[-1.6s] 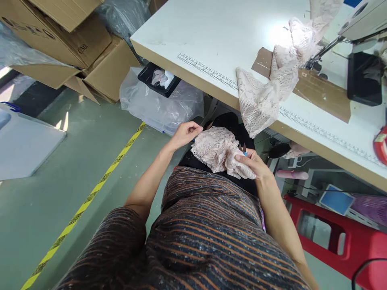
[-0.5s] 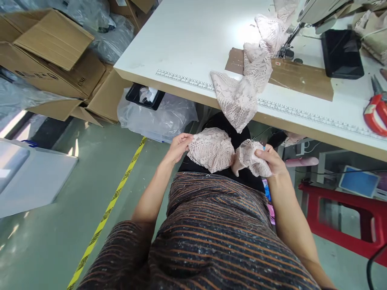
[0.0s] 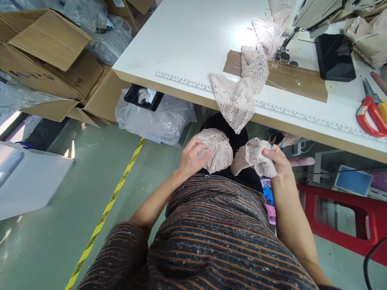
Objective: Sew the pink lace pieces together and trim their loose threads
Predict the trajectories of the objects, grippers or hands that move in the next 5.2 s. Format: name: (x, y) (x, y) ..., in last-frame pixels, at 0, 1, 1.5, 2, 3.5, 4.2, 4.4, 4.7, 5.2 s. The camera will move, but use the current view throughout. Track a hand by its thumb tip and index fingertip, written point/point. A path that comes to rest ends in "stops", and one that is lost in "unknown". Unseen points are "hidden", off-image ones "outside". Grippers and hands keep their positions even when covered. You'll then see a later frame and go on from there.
blue-handled thread snips: (272, 147) (252, 142) (250, 144) (256, 127) (227, 147) (225, 143) (250, 139) (247, 134) (241, 156)
pink lace piece: (255, 158) (236, 156) (218, 152) (216, 152) hidden hidden hidden hidden hidden
pink lace piece: (233, 101) (233, 101) (233, 101) (235, 98) (214, 170) (211, 168) (211, 168) (210, 166) (207, 163)
pink lace piece: (255, 67) (255, 67) (255, 67) (255, 67) (255, 67) (255, 67) (234, 108) (232, 109) (221, 136)
left hand: (211, 153)/(207, 150) (185, 125)/(185, 130) (213, 152)/(216, 142) (206, 137)/(209, 129) (225, 150)/(223, 150) (220, 147)/(217, 152) (219, 146)/(216, 150) (218, 143)/(215, 148) (223, 127)/(220, 122)
right hand: (262, 152)/(260, 156) (237, 148)/(236, 152) (241, 136)/(241, 132) (241, 120)/(239, 128) (234, 143)/(221, 159) (228, 140)/(224, 154) (238, 135)/(237, 139) (231, 130)/(238, 126) (231, 154)/(226, 154)

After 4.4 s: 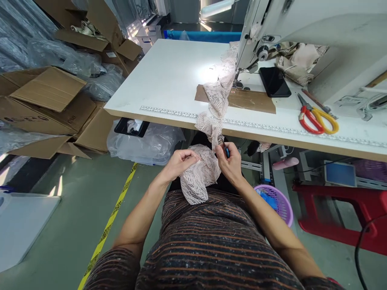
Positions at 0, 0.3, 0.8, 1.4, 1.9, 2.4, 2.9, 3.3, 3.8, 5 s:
blue-handled thread snips: (226, 150) (224, 147) (219, 167) (216, 161) (203, 156) (203, 155) (234, 156) (214, 176) (208, 159) (234, 147)
pink lace piece: (210, 126) (210, 127) (202, 151) (198, 178) (193, 179) (193, 178) (217, 170) (205, 176) (194, 168) (200, 167)
left hand: (200, 160)/(199, 164) (199, 158)/(198, 162) (199, 144)/(198, 140) (205, 164)/(205, 161) (202, 160)/(202, 163) (204, 160)/(201, 164) (191, 150)/(194, 155) (193, 163)/(192, 166) (195, 160)/(197, 161) (197, 155)/(195, 146)
right hand: (215, 148)/(217, 152) (210, 145)/(216, 141) (210, 166)/(207, 166) (217, 158)/(211, 172) (204, 153)/(207, 166) (205, 155)/(209, 166) (220, 160)/(222, 163) (201, 184)/(201, 186) (194, 162)/(199, 164) (217, 147)/(224, 145)

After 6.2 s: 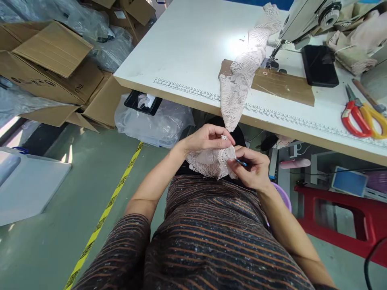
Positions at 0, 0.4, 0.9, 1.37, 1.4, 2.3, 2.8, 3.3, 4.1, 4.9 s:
blue-handled thread snips: (241, 162) (226, 138) (220, 136) (226, 137) (228, 133) (228, 185) (218, 147) (216, 149) (243, 162) (224, 166)
pink lace piece: (219, 160) (214, 154) (212, 156) (213, 154) (213, 154) hidden hidden hidden hidden hidden
pink lace piece: (233, 100) (233, 100) (233, 100) (233, 100) (233, 100) (209, 177) (203, 172) (203, 171) (219, 167) (190, 187)
left hand: (233, 146)/(232, 145) (221, 143)/(218, 143) (218, 140)/(219, 144) (217, 143)/(216, 148) (217, 143)/(216, 148) (222, 157)/(218, 158) (217, 152)/(216, 153) (216, 150)/(214, 154) (203, 144)/(203, 141) (211, 148)/(214, 125)
right hand: (227, 163)/(230, 169) (231, 135)/(227, 152) (224, 135)/(220, 148) (227, 131)/(222, 141) (228, 129)/(222, 137) (214, 191)/(216, 196) (221, 145)/(215, 158) (219, 147)/(217, 159) (229, 164)/(235, 173) (204, 172)/(197, 171)

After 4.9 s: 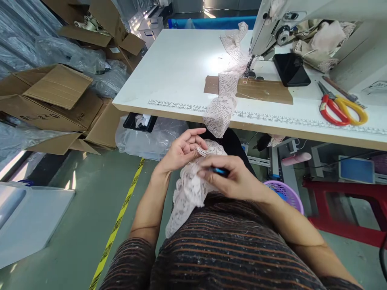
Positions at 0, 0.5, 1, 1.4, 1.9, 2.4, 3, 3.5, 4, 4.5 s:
blue-handled thread snips: (218, 170) (223, 157) (225, 162) (226, 162) (225, 153) (230, 159) (229, 157) (223, 186) (211, 163) (204, 159)
pink lace piece: (187, 193) (204, 166) (206, 167) (207, 166) (208, 163) (213, 165) (198, 163) hidden hidden hidden
pink lace piece: (218, 115) (218, 115) (218, 115) (218, 115) (218, 115) (218, 115) (214, 143) (206, 167) (204, 158) (203, 158)
left hand: (205, 155)/(206, 134) (207, 156)/(209, 157) (212, 163)/(209, 163) (210, 159)/(203, 160) (209, 156)/(201, 145) (206, 156)/(206, 148) (193, 136)/(193, 132) (209, 158)/(216, 165) (205, 165)/(205, 165) (203, 164)/(203, 167)
right hand: (200, 178)/(194, 178) (210, 160)/(211, 161) (208, 166)/(216, 168) (208, 163)/(216, 167) (208, 157)/(210, 154) (221, 158)/(222, 161) (216, 156)/(216, 155) (215, 190)/(214, 189) (214, 161)/(210, 173) (204, 157)/(208, 170)

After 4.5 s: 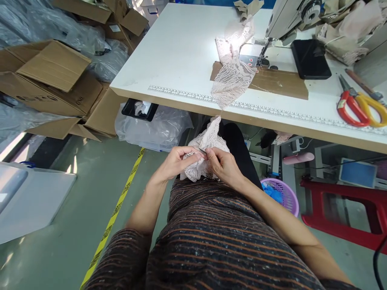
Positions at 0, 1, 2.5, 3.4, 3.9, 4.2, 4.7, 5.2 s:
blue-handled thread snips: (204, 152) (234, 137) (216, 146) (214, 144) (237, 142) (235, 148) (233, 157) (209, 161)
pink lace piece: (232, 82) (232, 82) (210, 160) (207, 158) (214, 157) (213, 157) (209, 158) (181, 179)
left hand: (204, 158)/(203, 161) (211, 136)/(209, 128) (212, 148)/(210, 148) (211, 145)/(207, 149) (197, 153)/(198, 144) (190, 152)/(193, 140) (188, 153)/(189, 154) (197, 159)/(195, 155)
right hand: (205, 151)/(208, 165) (225, 134)/(227, 142) (219, 140)/(218, 158) (212, 142)/(214, 151) (228, 145)/(230, 152) (224, 152)/(226, 158) (221, 161)/(221, 166) (195, 165)/(188, 165)

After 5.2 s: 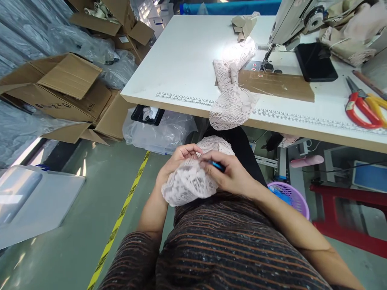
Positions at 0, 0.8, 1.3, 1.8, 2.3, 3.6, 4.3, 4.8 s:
blue-handled thread snips: (215, 164) (222, 160) (224, 156) (225, 152) (227, 151) (233, 147) (237, 146) (241, 155)
pink lace piece: (189, 182) (208, 162) (209, 161) (209, 160) (210, 162) (214, 159) (217, 157) (217, 157)
left hand: (203, 162)/(201, 158) (210, 161)/(210, 145) (208, 155)/(203, 152) (207, 151)/(198, 145) (206, 151)/(200, 141) (212, 144)/(204, 134) (214, 140)/(206, 134) (216, 137)/(210, 132)
right hand: (202, 168)/(196, 168) (210, 161)/(214, 163) (211, 157)/(217, 161) (211, 155)/(214, 153) (214, 153)/(214, 155) (220, 148)/(225, 152) (226, 145)/(229, 150) (232, 152)/(233, 152)

